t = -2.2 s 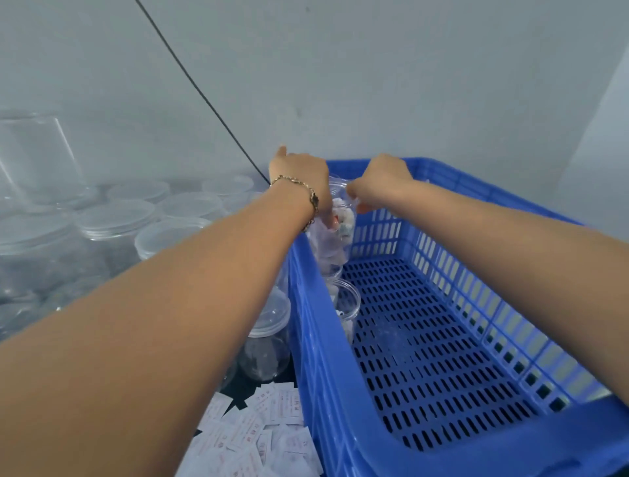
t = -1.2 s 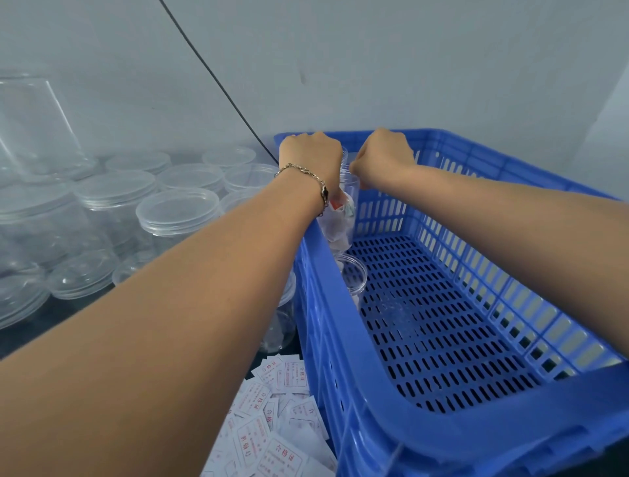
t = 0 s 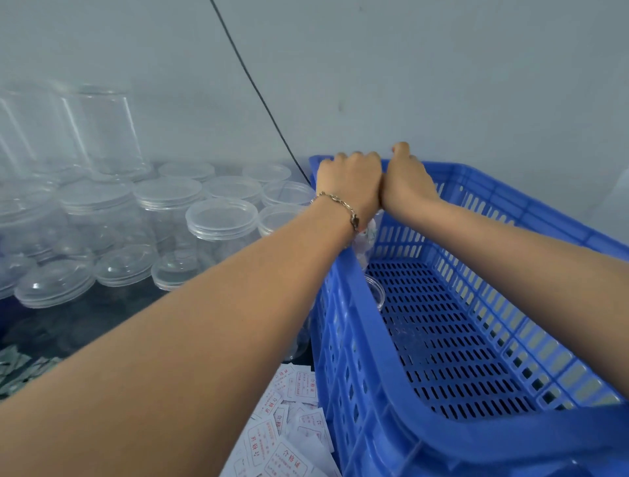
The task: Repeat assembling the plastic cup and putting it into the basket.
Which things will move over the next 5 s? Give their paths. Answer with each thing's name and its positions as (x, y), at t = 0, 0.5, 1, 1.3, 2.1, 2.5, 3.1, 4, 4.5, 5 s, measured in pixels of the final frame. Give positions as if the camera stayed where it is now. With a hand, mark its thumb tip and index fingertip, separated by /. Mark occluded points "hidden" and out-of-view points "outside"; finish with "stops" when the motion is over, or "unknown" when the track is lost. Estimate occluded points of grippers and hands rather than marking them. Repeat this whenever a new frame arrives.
clear plastic jar filled with tea bags: (365, 234) (367, 216) (369, 199) (371, 188) (371, 188) (371, 188) (371, 188) hidden hidden hidden
left hand: (368, 176)/(365, 166) (141, 140)/(128, 116) outside outside outside outside outside outside outside outside
right hand: (381, 166)/(390, 150) (249, 161)/(244, 126) (39, 119)/(70, 76) outside/(40, 114) outside outside outside outside outside outside

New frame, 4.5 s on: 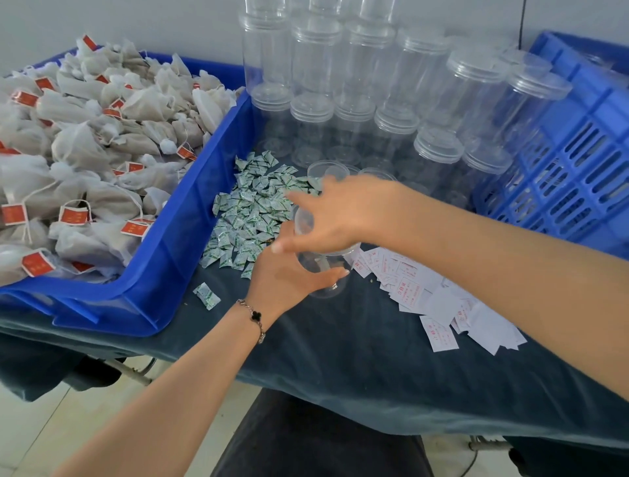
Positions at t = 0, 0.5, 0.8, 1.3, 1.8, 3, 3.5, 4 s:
clear plastic jar: (325, 260) (324, 261) (323, 259) (322, 238) (262, 184) (241, 208) (231, 218) (240, 208)
clear round plastic lid: (324, 226) (324, 226) (324, 228) (347, 164) (339, 196) stops
white cloth tea bag: hidden hidden hidden hidden hidden (221, 157) (241, 228) (245, 231)
white cloth tea bag: hidden hidden hidden hidden hidden (71, 142) (60, 148) (220, 172)
left hand: (347, 271)/(311, 233) (346, 271)/(310, 234) (347, 273)/(309, 224) (345, 257)/(304, 216) (294, 202)/(241, 169) (271, 225)/(209, 200) (256, 220)/(211, 206) (269, 228)/(209, 204)
right hand: (276, 249)/(289, 195) (284, 248)/(289, 198) (337, 261)/(290, 237) (334, 162)/(366, 130) (250, 99)/(238, 81) (197, 126)/(207, 128) (77, 148)/(41, 135) (207, 160)/(203, 157)

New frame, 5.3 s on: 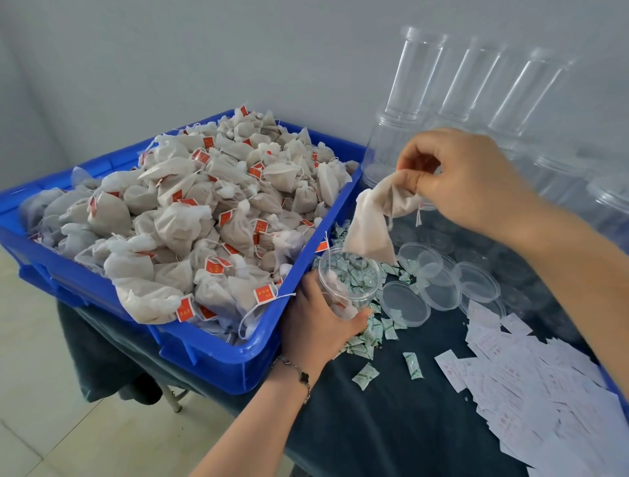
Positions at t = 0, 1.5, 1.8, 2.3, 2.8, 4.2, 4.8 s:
clear plastic jar: (349, 283) (347, 287) (346, 293) (347, 285) (345, 284) (343, 283) (463, 369)
white cloth tea bag: (371, 226) (342, 289) (344, 297) hidden hidden hidden hidden
white cloth tea bag: (288, 243) (288, 243) (284, 240) (347, 254) (349, 280) (340, 286) (464, 362)
left hand: (371, 311)/(315, 273) (370, 311)/(316, 272) (370, 310)/(316, 260) (369, 314)/(316, 275) (367, 311)/(315, 274) (369, 310)/(318, 274) (487, 416)/(437, 343)
right hand: (393, 178)/(397, 181) (366, 254)/(336, 265) (278, 239)/(269, 228) (346, 216)/(342, 219) (384, 319)/(380, 307) (353, 276)/(352, 286) (473, 374)/(465, 367)

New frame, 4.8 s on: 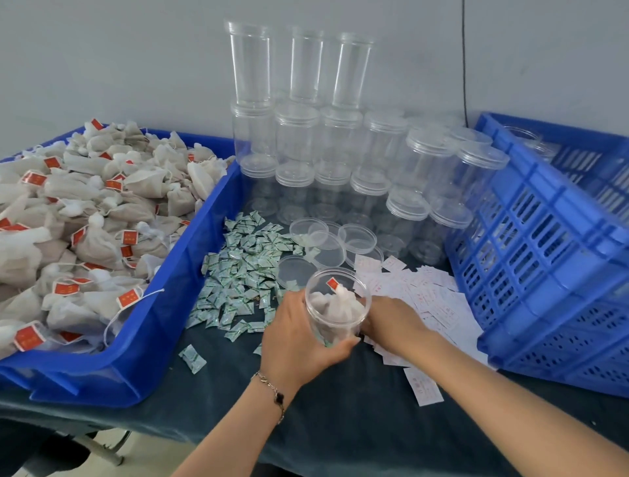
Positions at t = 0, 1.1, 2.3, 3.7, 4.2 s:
clear plastic jar: (336, 309) (330, 310) (327, 304) outside (601, 175)
white cloth tea bag: (341, 304) (335, 306) (321, 303) hidden hidden
white paper label with red print: hidden (375, 287) (330, 306) (567, 184) (543, 195)
left hand: (357, 339)/(315, 296) (354, 342)/(305, 300) (347, 333)/(309, 298) (568, 157)/(559, 153) (547, 177)/(535, 167)
right hand: (356, 313)/(353, 309) (372, 288)/(367, 274) (310, 340)/(315, 317) (595, 163)/(582, 163) (569, 175)/(555, 174)

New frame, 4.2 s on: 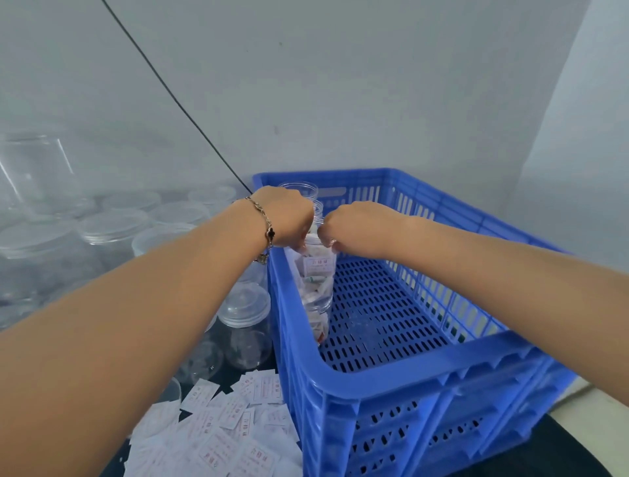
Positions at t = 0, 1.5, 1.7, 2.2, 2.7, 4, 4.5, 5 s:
clear plastic jar: (314, 266) hidden hidden hidden (311, 248) stops
clear plastic jar: (39, 177) (39, 177) (39, 177) (23, 172) outside outside outside outside
clear round plastic lid: (27, 139) (27, 139) (27, 139) (4, 128) outside outside outside outside
left hand: (310, 247)/(299, 237) outside (39, 187)/outside (23, 169)/outside outside outside outside outside
right hand: (330, 238)/(321, 238) (64, 169)/(76, 156) (73, 174)/(96, 137) (48, 167)/(53, 153) outside outside outside outside

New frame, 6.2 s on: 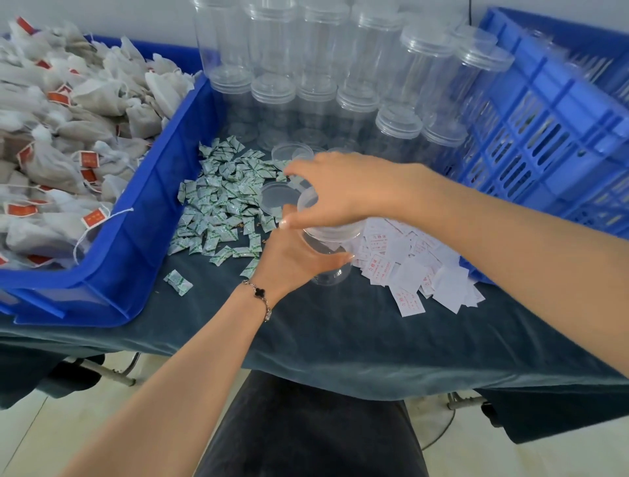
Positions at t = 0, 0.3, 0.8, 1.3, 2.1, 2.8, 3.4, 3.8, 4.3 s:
clear plastic jar: (330, 248) (328, 246) (317, 227) (211, 171) (214, 184) (217, 190) (211, 185) (216, 187) (218, 188)
clear round plastic lid: (330, 214) (328, 221) (340, 160) (316, 192) (316, 192) (316, 192) (316, 192) (316, 192) hidden
white cloth tea bag: (164, 91) (164, 91) (164, 91) (164, 91) (146, 71) (220, 211) (215, 206) hidden hidden
white cloth tea bag: hidden hidden hidden (115, 167) (115, 167) (115, 167) (109, 111) (216, 198) (219, 201)
left hand: (351, 254)/(312, 216) (352, 259)/(314, 211) (339, 248)/(299, 207) (250, 188)/(188, 159) (247, 209)/(191, 169) (248, 212)/(196, 178) stops
right hand: (289, 225)/(293, 186) (329, 244)/(298, 216) (321, 166)/(346, 138) (204, 88)/(189, 91) (145, 59)/(137, 68) (106, 122)/(95, 128) (111, 77)/(109, 82) (99, 78)/(104, 84) (91, 68)/(96, 78)

